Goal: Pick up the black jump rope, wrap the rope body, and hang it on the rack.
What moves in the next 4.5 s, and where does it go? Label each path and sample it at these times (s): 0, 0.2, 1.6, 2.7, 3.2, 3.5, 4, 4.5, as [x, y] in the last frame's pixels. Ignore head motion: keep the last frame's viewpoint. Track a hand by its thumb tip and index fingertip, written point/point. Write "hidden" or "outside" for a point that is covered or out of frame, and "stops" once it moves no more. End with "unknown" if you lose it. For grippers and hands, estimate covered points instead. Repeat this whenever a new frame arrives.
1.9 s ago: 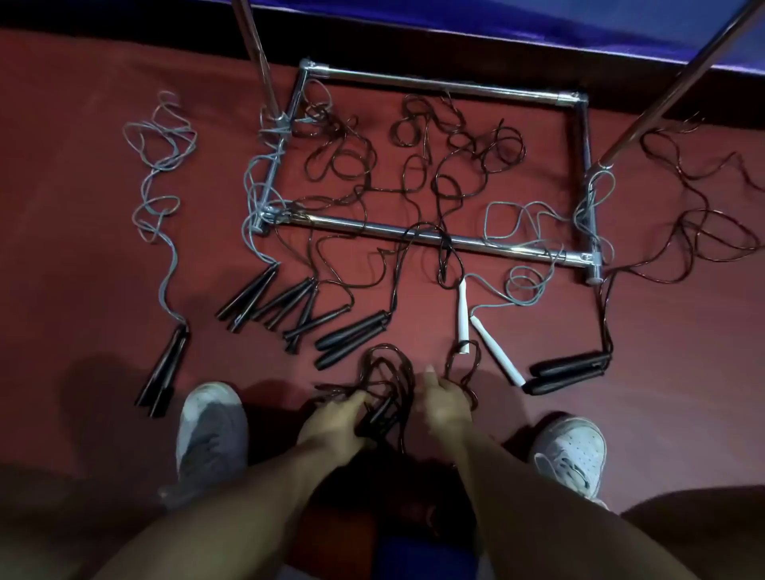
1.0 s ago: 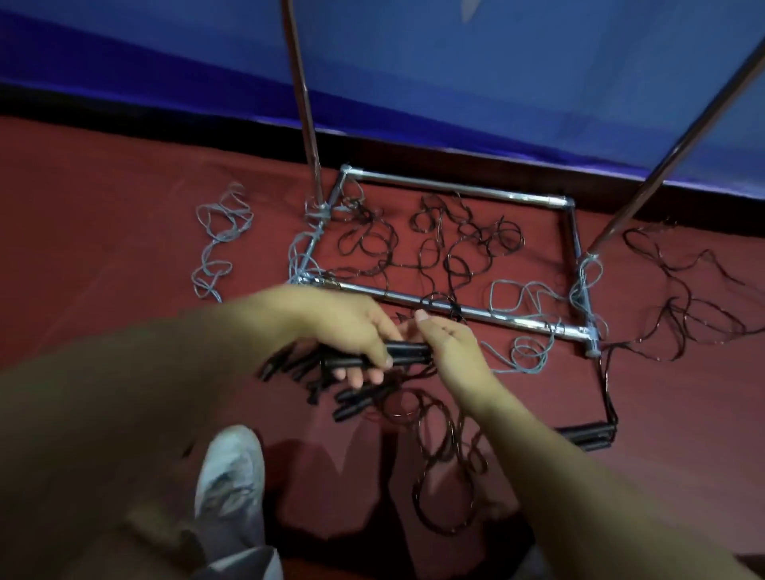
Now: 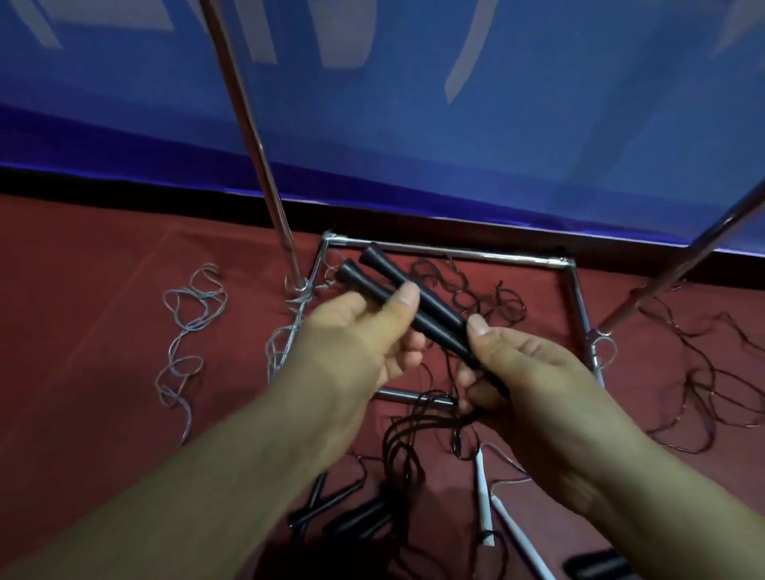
black jump rope: [421, 311] [399, 298] [391, 428] [420, 414] [380, 400] [416, 436] [400, 364] [340, 351]
left hand: [414, 294]/[418, 306] [434, 300]/[447, 321] [410, 451]/[357, 485] [435, 449]/[419, 465] [371, 427]/[365, 424] [399, 471]/[389, 496] [396, 392]/[388, 416] [343, 347]/[324, 375]
right hand: [467, 320]/[457, 359] [439, 312]/[427, 341] [503, 418]/[497, 390] [494, 346]/[474, 396] [573, 473]/[609, 458] [588, 359]/[581, 372] [505, 378]/[531, 427] [488, 394]/[488, 430]

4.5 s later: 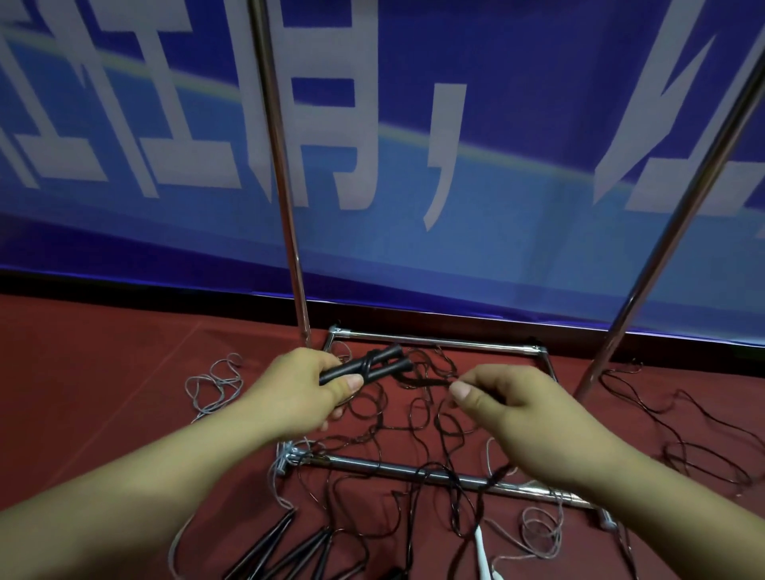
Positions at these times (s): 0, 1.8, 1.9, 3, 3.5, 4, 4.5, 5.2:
black jump rope: [361, 368] [423, 394] [414, 381] [401, 406] [441, 460] [413, 370] [401, 356] [360, 360]
left hand: [361, 375]/[348, 395] [416, 411]/[402, 432] [411, 394]/[399, 416] [402, 412]/[388, 426] unknown
right hand: [450, 382]/[454, 408] [465, 372]/[474, 392] [458, 376]/[470, 396] [468, 364]/[473, 379] [462, 391]/[464, 399] [445, 375]/[438, 411] [443, 378]/[442, 401] [432, 415]/[425, 418]

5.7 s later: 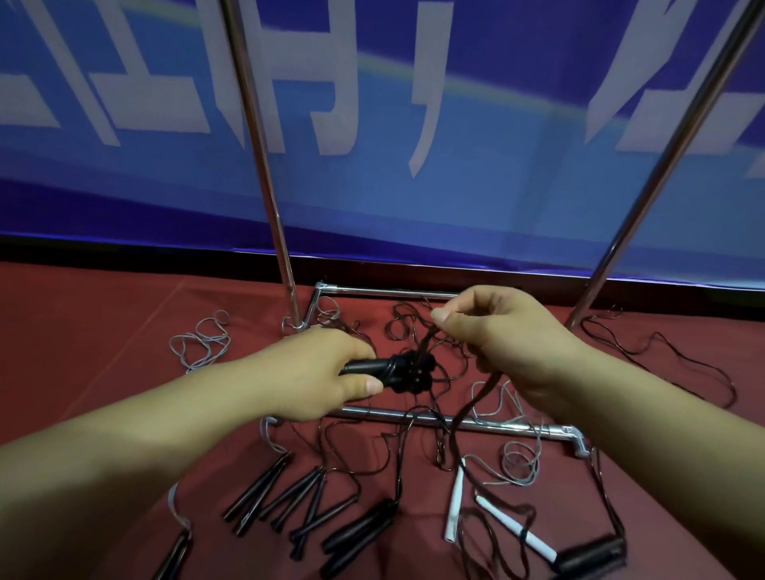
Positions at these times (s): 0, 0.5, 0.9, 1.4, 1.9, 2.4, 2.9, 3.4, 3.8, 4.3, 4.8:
black jump rope: [388, 373] [442, 389] [403, 289] [371, 278] [367, 298] [409, 389] [453, 380] [406, 298] [390, 291] [378, 299] [388, 309]
left hand: [380, 381]/[364, 387] [429, 398]/[427, 404] [397, 305]/[405, 319] [366, 290]/[378, 295] [363, 309]/[355, 325] [398, 400]/[372, 402] [442, 395]/[427, 413] [394, 311]/[374, 347] [386, 303]/[373, 335] [376, 306]/[370, 319] [385, 320]/[372, 324]
right hand: [429, 315]/[440, 324] [438, 312]/[441, 319] [424, 310]/[421, 346] [404, 315]/[413, 338] [392, 348]/[395, 350] [408, 339]/[423, 340] [458, 314]/[467, 317] [417, 321]/[415, 341] [400, 354]/[382, 356] [401, 338]/[413, 384] [419, 340]/[419, 375]

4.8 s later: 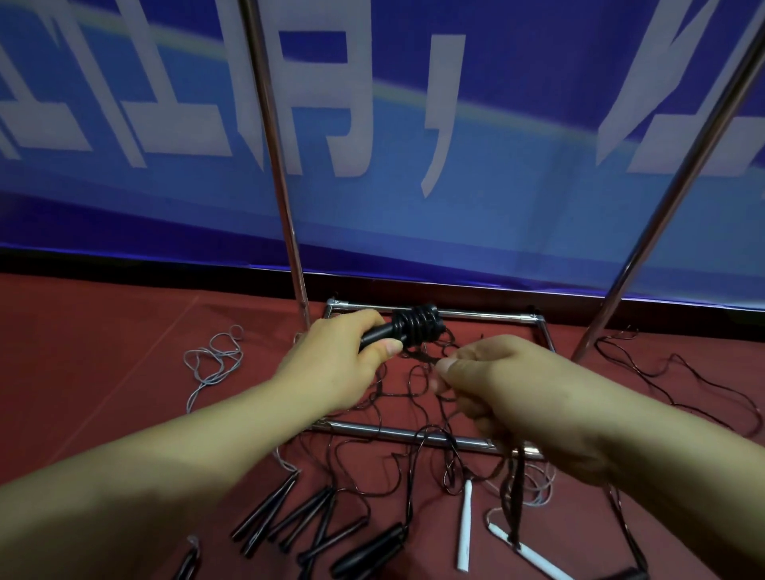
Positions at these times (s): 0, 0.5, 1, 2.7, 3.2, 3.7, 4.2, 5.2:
black jump rope: [403, 329] [459, 417] [454, 349] [430, 375] [454, 424] [466, 386] [399, 321] [433, 415]
left hand: [399, 340]/[386, 343] [448, 427]/[438, 429] [442, 369]/[451, 374] [418, 379]/[399, 395] [438, 430]/[422, 438] [451, 398]/[425, 421] [391, 324]/[362, 354] [416, 423]/[407, 423]
right hand: [434, 361]/[434, 396] [463, 334]/[479, 371] [444, 339]/[465, 359] [452, 318]/[460, 339] [437, 353]/[463, 358] [434, 378]/[448, 375] [410, 369]/[434, 398] [427, 373]/[434, 373]

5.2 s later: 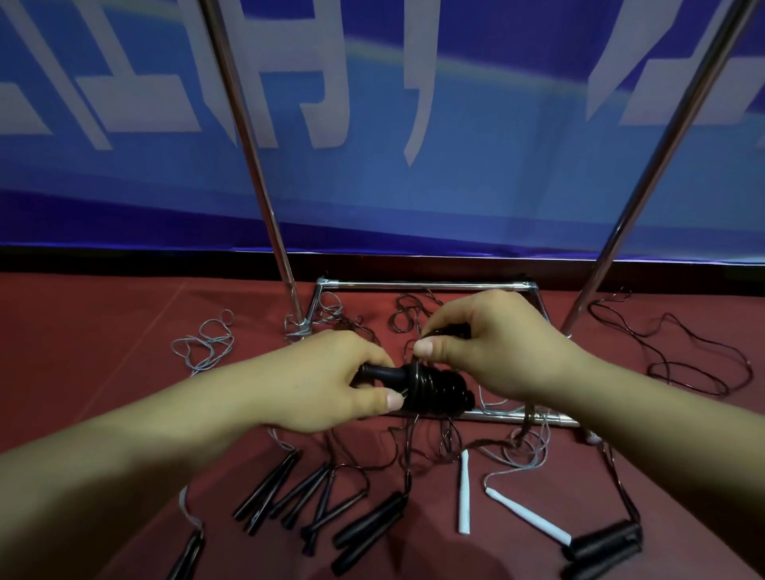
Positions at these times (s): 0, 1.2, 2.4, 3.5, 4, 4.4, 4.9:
black jump rope: [418, 387] [405, 286] [413, 347] [409, 285] [357, 297] [394, 342] [467, 390]
left hand: [401, 397]/[392, 397] [381, 290]/[367, 314] [390, 343]/[383, 348] [377, 285]/[380, 307] [341, 288]/[324, 307] [375, 332]/[364, 342] [433, 365]/[438, 377]
right hand: [410, 345]/[418, 344] [385, 355]/[428, 381] [432, 303]/[436, 315] [386, 354]/[414, 386] [383, 358]/[396, 376] [420, 299]/[437, 335] [451, 318]/[493, 309]

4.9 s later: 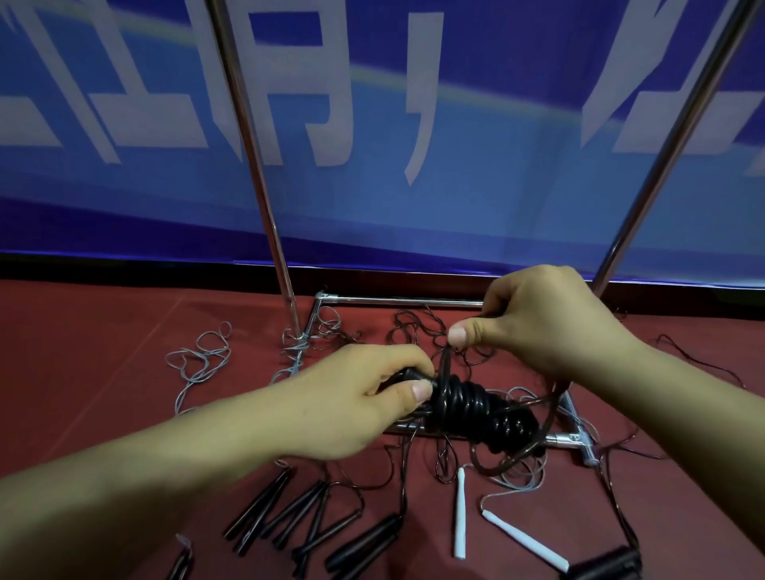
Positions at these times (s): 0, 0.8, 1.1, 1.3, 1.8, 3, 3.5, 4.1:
black jump rope: [464, 409] [478, 384] [429, 315] [401, 310] [366, 343] [440, 428] [482, 441] [402, 320]
left hand: [431, 383]/[435, 395] [419, 365]/[418, 372] [378, 300]/[384, 322] [363, 293]/[365, 317] [352, 317]/[332, 338] [396, 378]/[394, 401] [415, 393]/[418, 405] [355, 295]/[361, 331]
right hand: [449, 337]/[490, 329] [432, 346]/[422, 353] [386, 378]/[407, 403] [368, 390]/[412, 407] [381, 399]/[422, 419] [428, 342]/[452, 363] [427, 342]/[444, 373] [365, 377]/[354, 397]

